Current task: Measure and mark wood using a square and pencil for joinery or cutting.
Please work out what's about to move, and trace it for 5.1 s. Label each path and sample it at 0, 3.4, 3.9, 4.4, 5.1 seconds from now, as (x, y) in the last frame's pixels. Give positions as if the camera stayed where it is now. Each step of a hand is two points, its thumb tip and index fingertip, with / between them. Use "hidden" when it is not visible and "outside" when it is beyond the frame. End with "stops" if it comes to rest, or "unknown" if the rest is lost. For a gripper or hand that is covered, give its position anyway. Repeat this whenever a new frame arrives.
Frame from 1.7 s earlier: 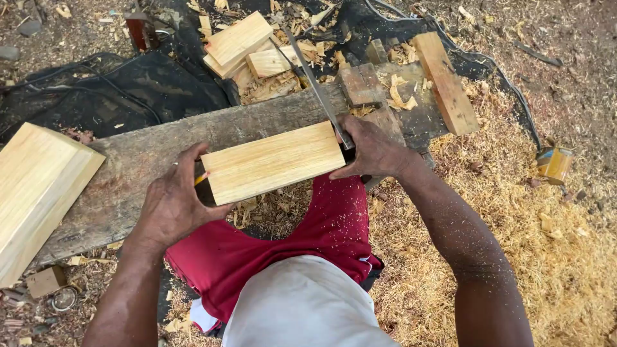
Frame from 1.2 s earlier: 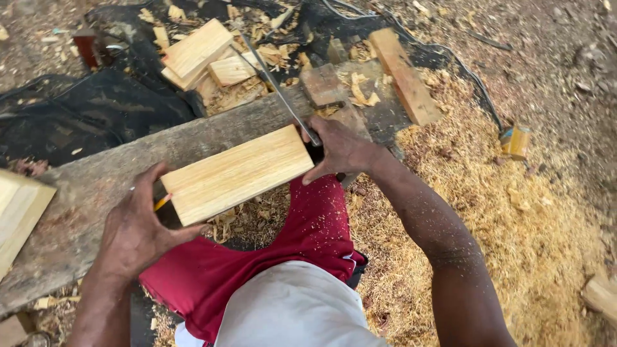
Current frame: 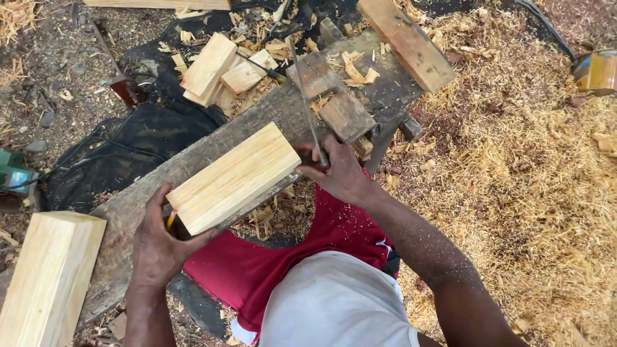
small pale rectangular wood block: (233, 178) hidden hidden (202, 216) (202, 216)
metal try square with black handle: (310, 116) hidden hidden (363, 100) (320, 113)
yellow pencil: (171, 221) hidden hidden hidden (83, 283)

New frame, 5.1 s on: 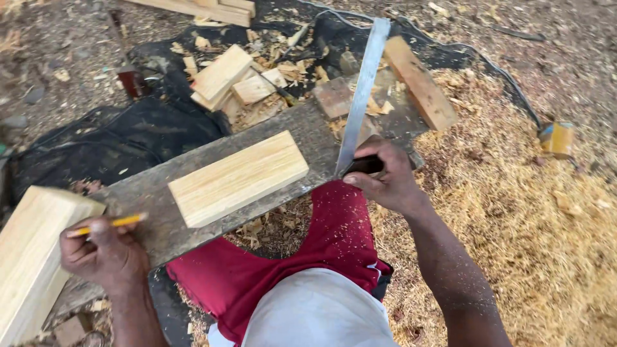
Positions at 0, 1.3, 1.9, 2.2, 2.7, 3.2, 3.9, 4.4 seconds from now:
metal try square with black handle: (359, 116) (269, 189) (270, 201) (273, 201) (275, 201) (281, 201) (301, 202) (289, 218)
yellow pencil: (108, 225) (177, 221) (176, 244) (183, 246) (187, 243) (196, 240) (179, 262) (197, 310)
left hand: (97, 225)/(107, 233) (217, 231)/(200, 217) (222, 243)/(199, 232) (223, 244)/(204, 234) (225, 244)/(207, 234) (228, 242)/(209, 232) (193, 249)/(182, 236) (217, 311)/(216, 294)
right hand: (345, 183)/(356, 156) (307, 182)/(310, 166) (306, 191)/(305, 172) (308, 189)/(306, 171) (311, 191)/(313, 173) (319, 194)/(318, 176) (329, 193)/(329, 172) (326, 199)/(329, 182)

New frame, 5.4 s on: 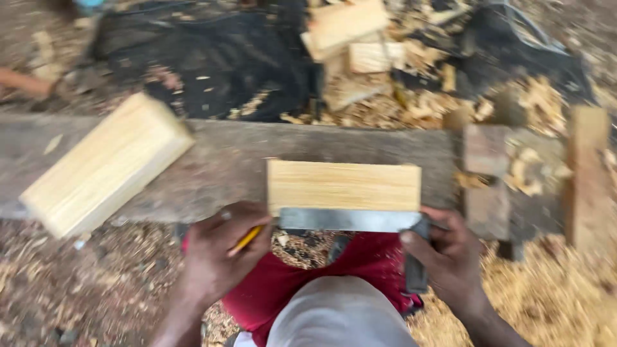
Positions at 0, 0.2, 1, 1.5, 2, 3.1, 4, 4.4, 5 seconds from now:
metal try square with black handle: (364, 221) (363, 219) (368, 222) (354, 227) (390, 235) (397, 232) stops
yellow pencil: (247, 239) (244, 239) (246, 241) (249, 217) (391, 203) (394, 209) (393, 208) stops
left hand: (266, 227)/(266, 217) (263, 232)/(262, 215) (264, 237)/(262, 220) (279, 219)/(285, 197) (394, 216)/(394, 205) (397, 220)/(404, 209) (394, 219)/(402, 206) (394, 221)/(402, 207) (394, 214)/(401, 202)
right hand: (407, 236)/(417, 210) (405, 235)/(415, 210) (409, 239)/(420, 213) (396, 241)/(406, 218) (389, 241)/(397, 218) stops

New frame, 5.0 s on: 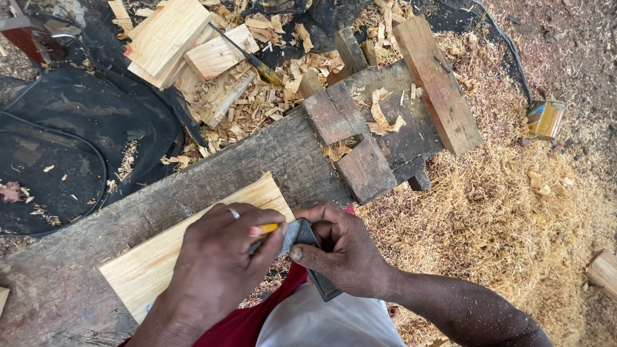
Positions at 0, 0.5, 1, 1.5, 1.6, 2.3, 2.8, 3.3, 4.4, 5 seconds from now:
small pale rectangular wood block: (185, 245) (185, 245) (185, 245) (201, 230) (207, 218) (183, 228) (187, 234) (183, 228) (207, 208) (217, 199)
metal try square with black handle: (297, 236) (427, 88) (287, 126) (302, 127) (315, 126) (343, 94) (343, 89) (335, 82) (347, 98) (320, 132)
yellow pencil: (265, 229) outside (90, 240) (164, 188) (168, 176) (201, 170) (206, 179) (195, 179) (50, 236) (69, 231)
left hand: (275, 234)/(276, 220) outside (188, 288)/(100, 240) (206, 250)/(186, 170) (200, 233)/(185, 163) (240, 244)/(215, 170) (240, 254)/(221, 181) (235, 255)/(206, 183) (149, 291)/(76, 235) (153, 286)/(92, 237)
right hand: (297, 251)/(294, 222) (439, 157)/(453, 130) (332, 155)/(352, 119) (328, 154)/(332, 150) (334, 156)/(332, 152) (363, 124)/(365, 117) (364, 121)/(362, 115) (353, 116)/(356, 109) (400, 157)/(401, 145) (382, 188)/(380, 174)

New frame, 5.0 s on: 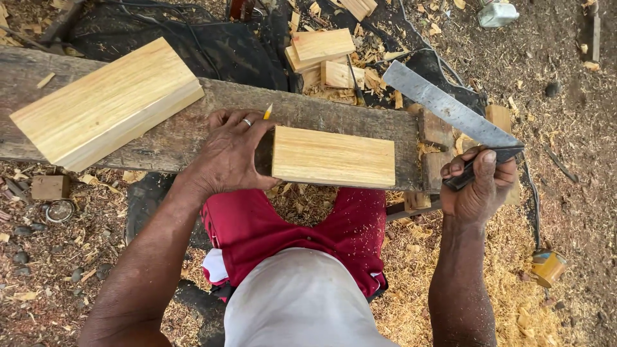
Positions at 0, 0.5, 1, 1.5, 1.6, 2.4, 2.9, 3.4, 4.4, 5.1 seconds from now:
small pale rectangular wood block: (334, 157) (317, 163) stops
metal try square with black handle: (463, 119) (406, 178) (301, 181) (290, 182) (289, 182) (285, 182) (283, 186) stops
yellow pencil: (268, 113) (255, 129) (214, 140) (212, 140) (211, 139) (215, 143) (235, 209) (251, 221) (254, 221) hidden
left hand: (273, 183)/(273, 125) (271, 201)/(272, 119) (219, 142)/(222, 121) (214, 145)/(214, 122) (213, 146)/(213, 123) (216, 152)/(215, 127) (238, 210)/(236, 194) (258, 219)/(255, 205) (261, 219)/(259, 201) (261, 219)/(259, 198)
right hand: (490, 158)/(483, 158) (454, 176)/(447, 168) (314, 193)/(316, 179) (301, 193)/(303, 180) (301, 193)/(304, 180) (295, 192)/(302, 179) (296, 194)/(300, 182) (293, 194)/(298, 182) stops

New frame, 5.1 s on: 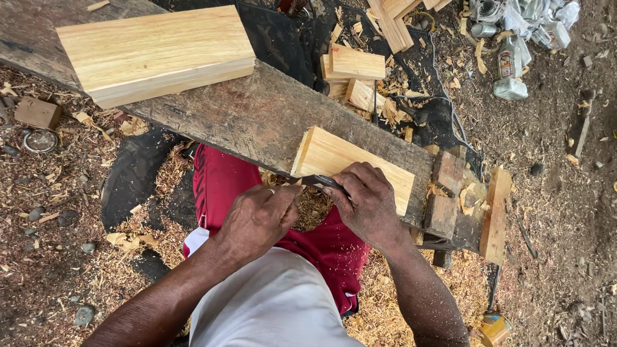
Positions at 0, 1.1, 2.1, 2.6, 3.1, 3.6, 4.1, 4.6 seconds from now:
metal try square with black handle: (317, 179) (358, 257) (422, 324) (399, 295) (411, 204) (376, 173) (384, 172) (387, 173)
yellow pencil: hidden (346, 244) (417, 299) (471, 292) (384, 255) (362, 228) (363, 221) (366, 222)
left hand: (290, 206)/(296, 185) (345, 293)/(351, 252) (399, 317)/(420, 310) (370, 273)/(381, 258) (386, 242)/(400, 242) (357, 228)/(390, 203) (350, 220)/(387, 189) (354, 221)/(391, 192)
right hand: (326, 190)/(335, 181) (364, 270)/(361, 276) (453, 324)/(466, 303) (460, 292)/(462, 286) (373, 259)/(358, 243) (359, 214)/(339, 228) (361, 206)/(338, 219) (362, 206)/(342, 218)

